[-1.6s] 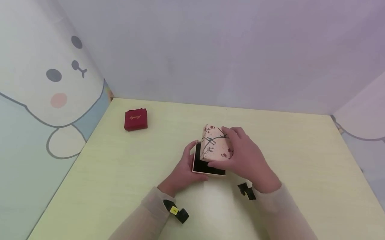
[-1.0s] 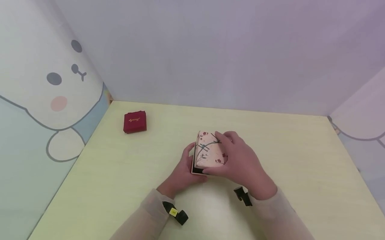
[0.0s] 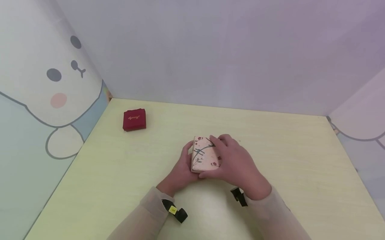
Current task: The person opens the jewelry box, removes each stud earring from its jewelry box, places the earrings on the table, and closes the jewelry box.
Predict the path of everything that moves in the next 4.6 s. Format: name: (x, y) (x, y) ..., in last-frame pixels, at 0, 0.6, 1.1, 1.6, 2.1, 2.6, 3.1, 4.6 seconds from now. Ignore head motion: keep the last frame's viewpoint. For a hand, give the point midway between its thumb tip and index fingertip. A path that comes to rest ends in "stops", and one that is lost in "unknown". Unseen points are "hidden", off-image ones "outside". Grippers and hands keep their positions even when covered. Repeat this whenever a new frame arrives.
pink floral box lid: (206, 154) (205, 154) (204, 153) (204, 153) (204, 154) (204, 153) (206, 154) (213, 148)
pink box base with black lining: (200, 171) (200, 171) (199, 170) (199, 170) (199, 170) (199, 170) (206, 170) (213, 164)
left hand: (201, 157) (200, 156) (200, 155) (200, 156) (198, 156) (199, 156) (198, 155) (212, 151)
right hand: (205, 157) (204, 157) (203, 156) (203, 156) (202, 157) (202, 157) (210, 156) (219, 150)

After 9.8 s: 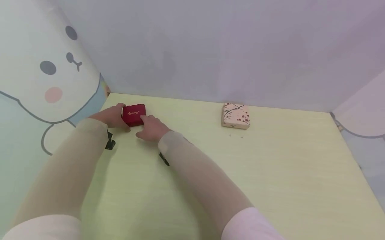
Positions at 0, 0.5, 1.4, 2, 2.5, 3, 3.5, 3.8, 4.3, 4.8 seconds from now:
red box lid with gold lettering: (134, 113) (136, 114) (155, 123) (177, 143) (196, 148) (210, 151) (212, 155) (210, 155) stops
red box base with black lining: (135, 123) (137, 125) (155, 135) hidden hidden hidden hidden hidden hidden hidden
left hand: (125, 117) (128, 119) (147, 125) (172, 143) (191, 149) (204, 153) (208, 156) (206, 155) stops
right hand: (137, 126) (140, 124) (157, 124) (176, 145) (196, 149) (209, 153) (211, 157) (209, 157) (205, 156) (205, 155)

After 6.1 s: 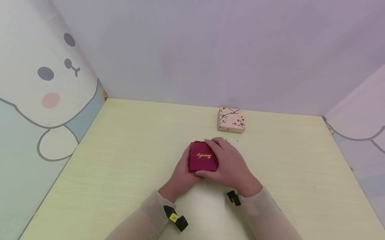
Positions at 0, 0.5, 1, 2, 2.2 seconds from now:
red box lid with gold lettering: (204, 156) (204, 156) (204, 155) (208, 150) (208, 150)
right hand: (201, 158) (201, 158) (201, 157) (206, 151) (206, 152)

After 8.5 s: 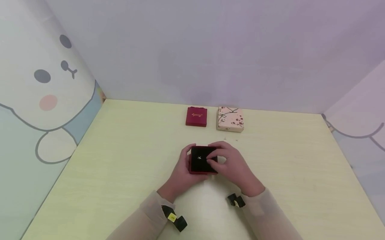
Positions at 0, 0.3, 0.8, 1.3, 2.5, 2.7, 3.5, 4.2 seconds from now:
silver star stud earring: (208, 159) (208, 159) (208, 158) (218, 149) (237, 142) (236, 144) (236, 145) hidden
right hand: (208, 162) (208, 163) (209, 161) (220, 153) (239, 143) (239, 146) (238, 146) (236, 142)

